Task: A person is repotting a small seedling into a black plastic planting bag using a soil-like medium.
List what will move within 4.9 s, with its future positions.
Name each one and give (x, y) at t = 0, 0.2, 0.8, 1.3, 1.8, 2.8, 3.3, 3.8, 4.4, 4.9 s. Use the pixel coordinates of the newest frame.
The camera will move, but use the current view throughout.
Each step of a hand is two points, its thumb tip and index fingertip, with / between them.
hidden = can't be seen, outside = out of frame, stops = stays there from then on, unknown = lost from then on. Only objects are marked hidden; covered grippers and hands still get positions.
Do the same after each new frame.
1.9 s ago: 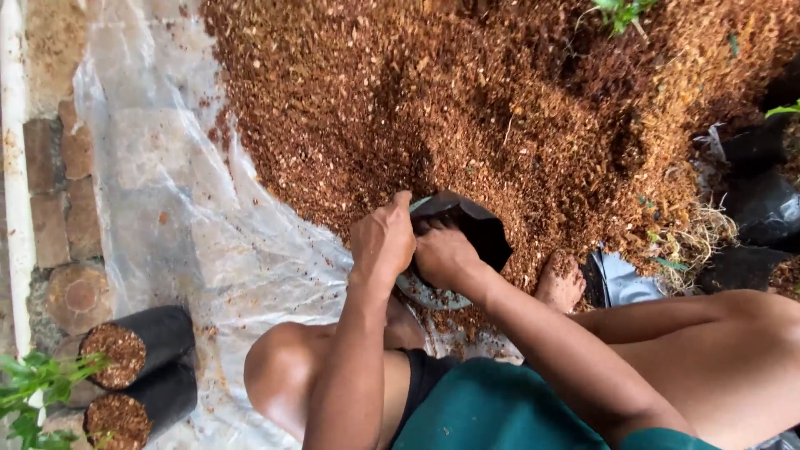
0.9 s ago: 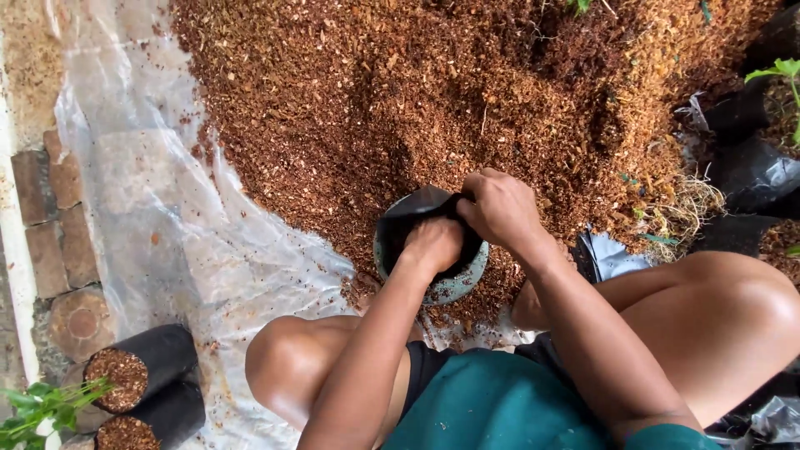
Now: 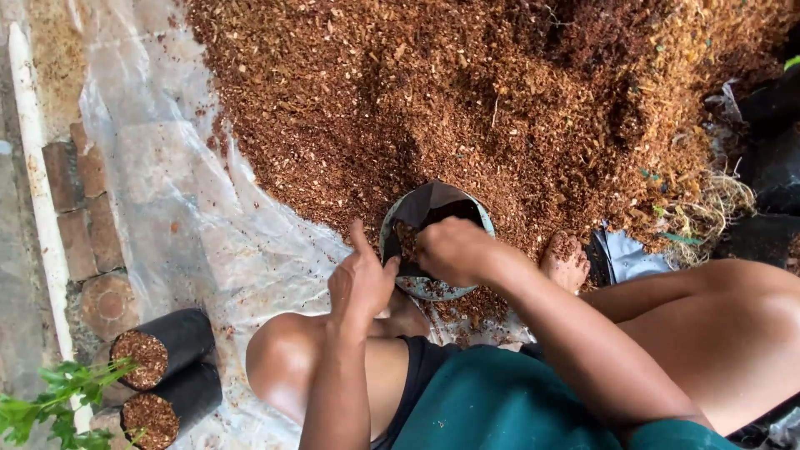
black plastic planting bag: (432, 228) (438, 229) (436, 229) (445, 235) (437, 231) (432, 240) (419, 248) (427, 249) (427, 245) (427, 237)
left hand: (390, 259)/(359, 224) (389, 264)/(379, 225) (388, 263)/(375, 226) (380, 249)/(370, 219) (391, 240)/(379, 208) (386, 236)/(386, 225) (362, 230)/(353, 215) (352, 219)/(381, 208) (383, 241)/(374, 216) (377, 243)/(373, 222)
right hand: (423, 258)/(429, 265) (410, 264)/(415, 266) (447, 260)/(454, 263) (417, 251)/(423, 258) (451, 246)/(461, 260) (411, 255)/(411, 253) (494, 162)/(487, 157) (483, 195)/(493, 186) (445, 225)/(434, 212) (428, 269)/(436, 263)

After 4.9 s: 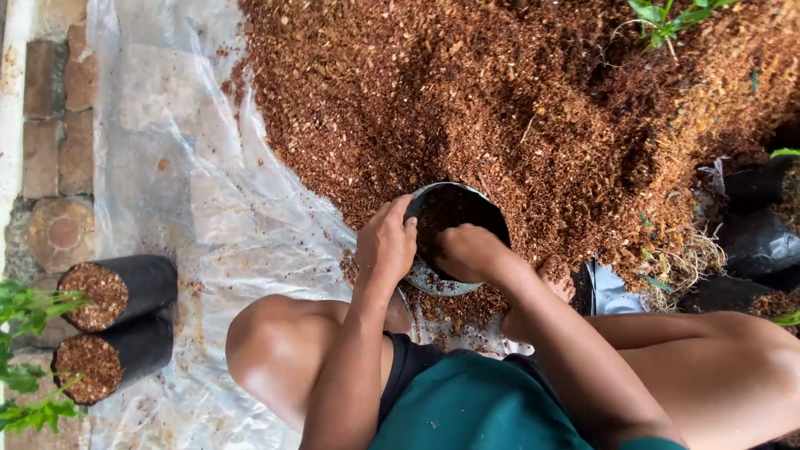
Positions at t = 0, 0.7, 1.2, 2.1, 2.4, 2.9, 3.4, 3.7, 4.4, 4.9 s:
black plastic planting bag: (455, 228) (455, 229) (433, 232) (438, 236) (453, 225) (445, 247) (445, 247) (445, 247) (458, 216) (455, 215)
green leafy seedling with root ball: (662, 27) (662, 27) (657, 7) (749, 11) outside outside (626, 171) (577, 227) (535, 249) (499, 247)
left hand: (409, 219)/(409, 198) (456, 225)/(453, 241) (446, 230)/(447, 235) (442, 242)/(445, 233) (449, 240)/(452, 233) (507, 149)/(583, 152) (400, 86)/(454, 60) (447, 150)/(467, 164) (462, 204)/(467, 209) (451, 241)/(458, 207)
right hand: (443, 260)/(449, 256) (599, 136)/(588, 131) (619, 54)/(652, 37) outside outside outside (615, 203)/(610, 140) (492, 234)/(476, 214) (489, 236)/(477, 219) (490, 210)/(482, 207)

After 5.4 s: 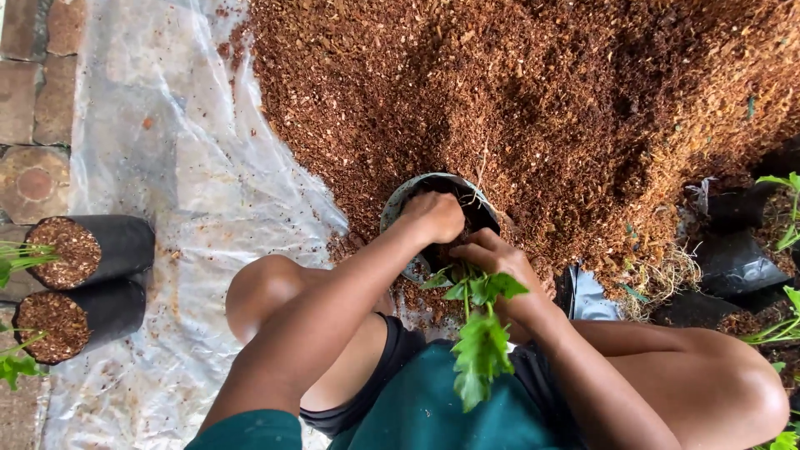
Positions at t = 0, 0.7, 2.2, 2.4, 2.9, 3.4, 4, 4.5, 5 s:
black plastic planting bag: (450, 225) (447, 226) (446, 219) (450, 214) (466, 216) (461, 216) (452, 212) (451, 218) (445, 217)
green leafy seedling with root ball: (472, 306) (468, 323) (472, 240) (448, 226) (448, 228) (421, 208) (405, 232) (389, 227) (408, 228)
left hand: (452, 219)/(444, 221) (463, 225)/(450, 227) (437, 205)/(460, 195) (430, 219)/(440, 208) (435, 229)/(440, 196) (445, 229)/(441, 195) (460, 223)/(452, 222) (435, 217)/(433, 204) (419, 204)/(415, 171)
right hand: (457, 267)/(450, 254) (463, 283)/(447, 270) (467, 218)/(462, 211) (466, 234)/(464, 208) (498, 219)/(494, 186) (491, 229)/(482, 217) (467, 221)/(464, 229) (468, 251)/(467, 266) (443, 243)/(445, 201)

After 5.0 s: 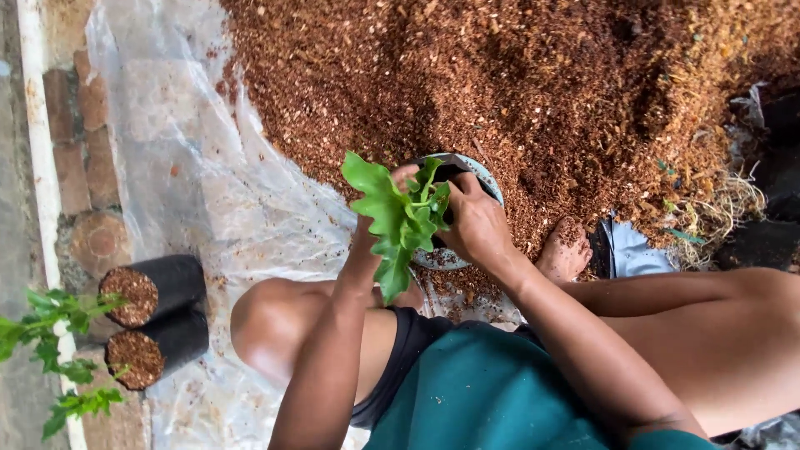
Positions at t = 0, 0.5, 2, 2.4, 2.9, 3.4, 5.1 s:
black plastic planting bag: (438, 202) (428, 196) (429, 189) (433, 187) (430, 196) (438, 193) (444, 204)
green leafy seedling with root ball: (402, 220) (445, 234) (481, 257) (490, 213) (432, 184) (430, 203) (409, 221)
left hand: (408, 195)/(398, 164) (394, 202)/(382, 157) (430, 201)/(434, 194) (405, 195)/(409, 206) (461, 240)/(454, 221) (441, 255)/(441, 250) (447, 214)/(447, 158)
right hand: (441, 228)/(435, 186) (451, 182)/(438, 184) (450, 238)/(450, 209) (461, 203)/(453, 187) (447, 184)/(449, 173) (467, 199)/(455, 188) (448, 166)/(451, 152)

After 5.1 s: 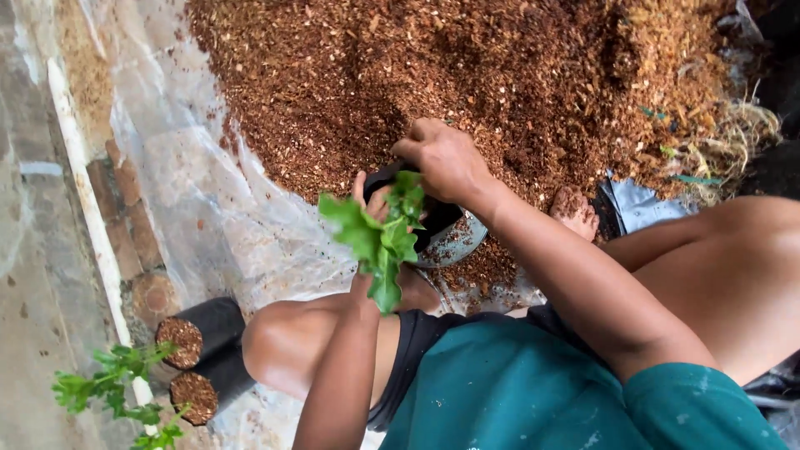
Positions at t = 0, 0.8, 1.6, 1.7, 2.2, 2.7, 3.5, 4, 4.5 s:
black plastic planting bag: (412, 207) (411, 214) (390, 202) (394, 209) (393, 211) (386, 209) (403, 211) (412, 205) (412, 205)
green leafy seedling with root ball: (380, 231) (409, 231) (404, 245) (412, 241) (411, 250) (408, 250) (425, 228) (395, 229) (372, 239)
left hand: (417, 216)/(398, 165) (391, 211)/(397, 210) (393, 229)/(397, 210) (396, 221)/(399, 212) (396, 225)/(399, 214) (391, 217)/(398, 220) (398, 237)/(389, 203) (399, 226)/(389, 193) (411, 231)/(402, 205)
right hand: (410, 171)/(409, 158) (443, 172)/(430, 155) (557, 120)/(594, 92) (537, 144)/(565, 117) (528, 152)/(547, 135) (555, 157)/(592, 146) (515, 185)/(528, 169) (507, 134)/(515, 120) (501, 96)/(483, 87)

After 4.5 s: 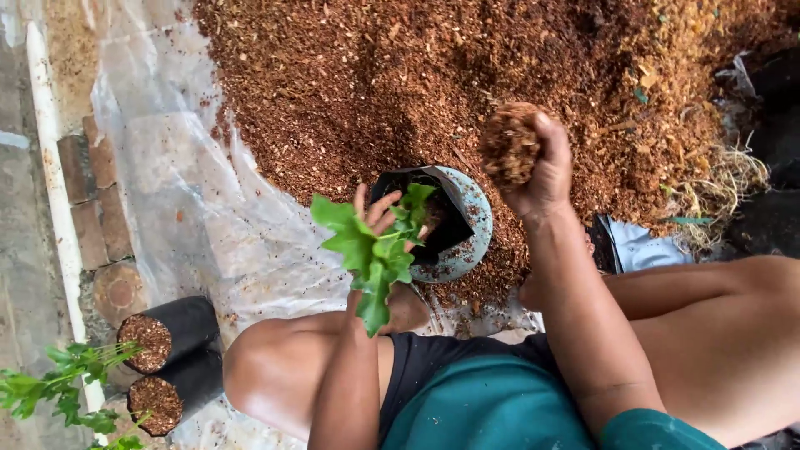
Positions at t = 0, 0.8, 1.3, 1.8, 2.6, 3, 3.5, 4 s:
black plastic planting bag: (422, 215) (418, 218) (420, 223) (428, 223) (420, 225) (417, 232) (417, 222) (425, 222)
green leafy seedling with root ball: (378, 245) (375, 255) (384, 262) (387, 267) (416, 284) (422, 282) (395, 282) (390, 274)
left hand: (419, 241)/(413, 213) (408, 231)/(404, 213) (417, 249)/(410, 214) (423, 242)/(418, 216) (418, 271)/(417, 239) (426, 254)/(420, 229) (433, 268)/(417, 222) (436, 259)/(418, 222)
right hand: (541, 114)/(520, 102) (431, 182)/(403, 155) (520, 146)/(527, 132) (501, 214)/(524, 202) (423, 164)/(405, 152) (402, 188)/(383, 200) (512, 193)/(511, 176) (533, 153)/(540, 138)

